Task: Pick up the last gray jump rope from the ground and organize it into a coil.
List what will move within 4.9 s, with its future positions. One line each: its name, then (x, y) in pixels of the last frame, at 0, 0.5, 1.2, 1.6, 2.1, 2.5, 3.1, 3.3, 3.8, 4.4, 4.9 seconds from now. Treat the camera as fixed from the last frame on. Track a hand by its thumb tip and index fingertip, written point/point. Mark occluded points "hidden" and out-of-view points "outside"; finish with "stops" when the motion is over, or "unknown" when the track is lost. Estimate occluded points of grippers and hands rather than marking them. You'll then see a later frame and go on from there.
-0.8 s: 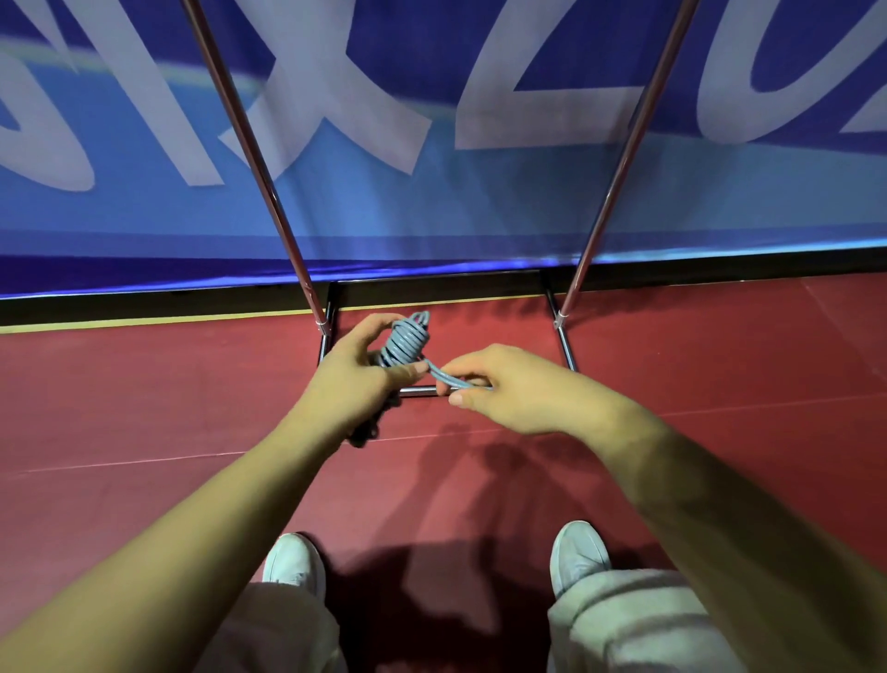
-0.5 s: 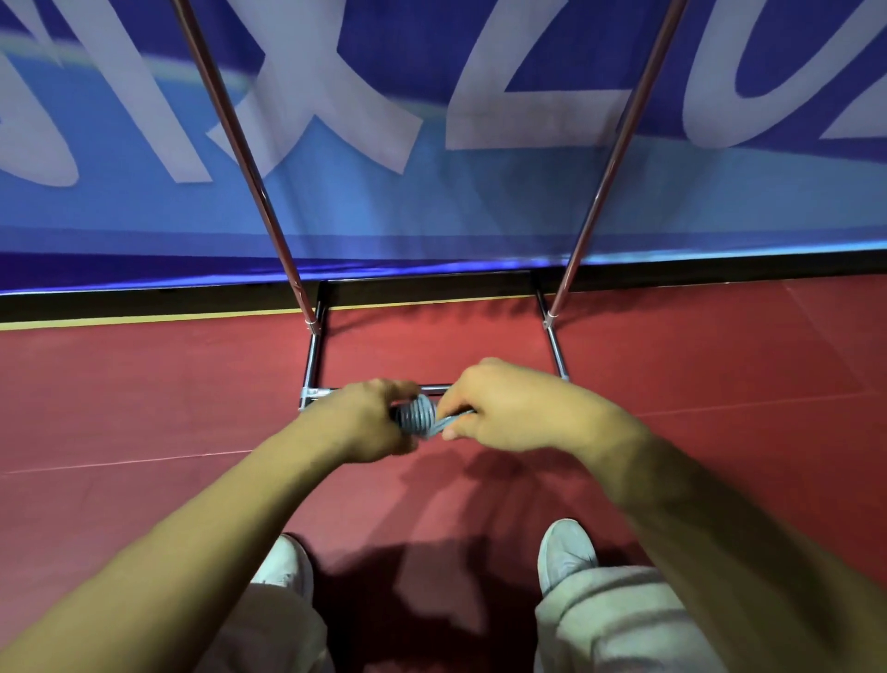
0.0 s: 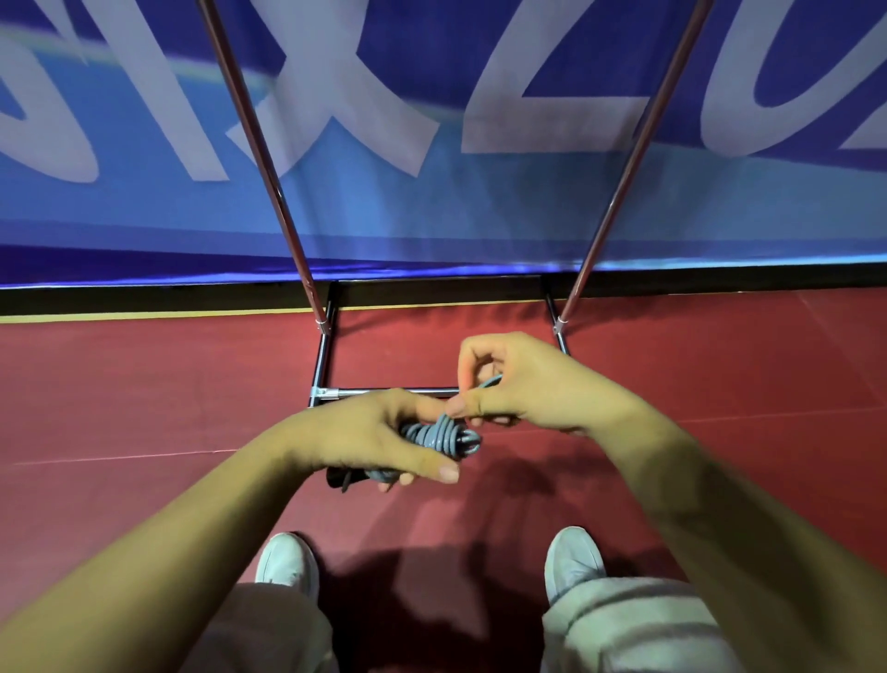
gray jump rope with black handles: (423, 438) (419, 403) (398, 388) (413, 410) (410, 416) (407, 418) (408, 415) (415, 416) stops
left hand: (460, 473)/(466, 452) (448, 318)/(463, 342) (411, 302)/(457, 331) (438, 327)/(471, 348) unknown
right hand: (444, 411)/(468, 396) (470, 334)/(479, 348) (481, 310)/(448, 298) (484, 314)/(473, 303) (466, 345)/(452, 346) (465, 354)/(457, 365) (464, 342)/(444, 326) (472, 342)/(454, 323) (474, 370)/(468, 370) (448, 352)/(464, 362) (465, 353)/(471, 362)

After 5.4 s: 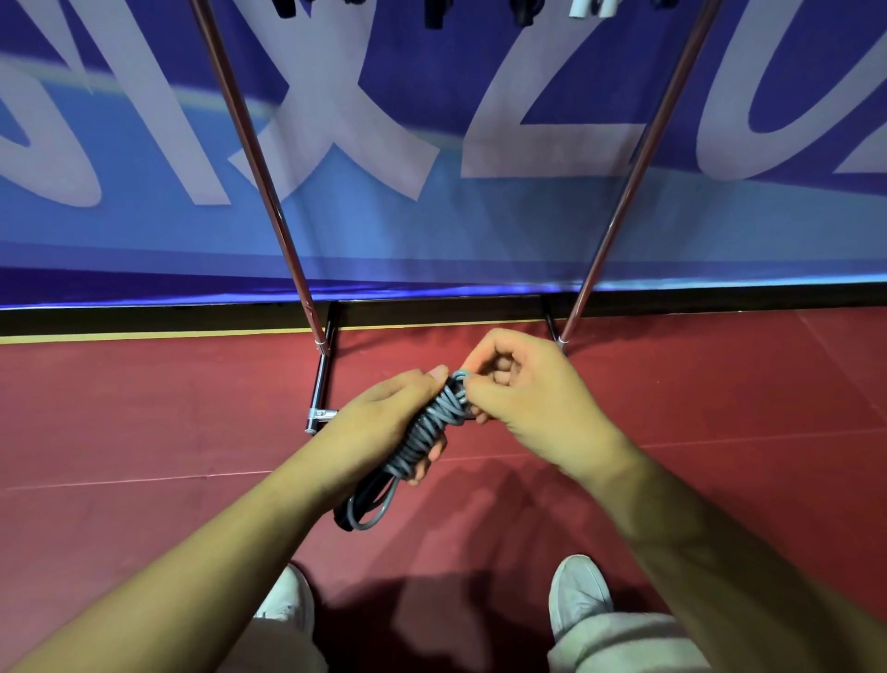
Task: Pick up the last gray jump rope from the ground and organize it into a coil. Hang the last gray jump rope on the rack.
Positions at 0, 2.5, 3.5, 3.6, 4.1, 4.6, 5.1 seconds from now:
gray jump rope with black handles: (410, 450) (396, 470) (422, 415) (425, 368) (583, 11) outside outside
left hand: (456, 365)/(447, 410) (438, 390)/(431, 410) (474, 345)/(458, 347) (493, 363)/(458, 316) (673, 10)/outside outside outside
right hand: (463, 383)/(466, 379) (466, 392)/(456, 386) (500, 275)/(505, 277) (504, 222)/(510, 226) unknown

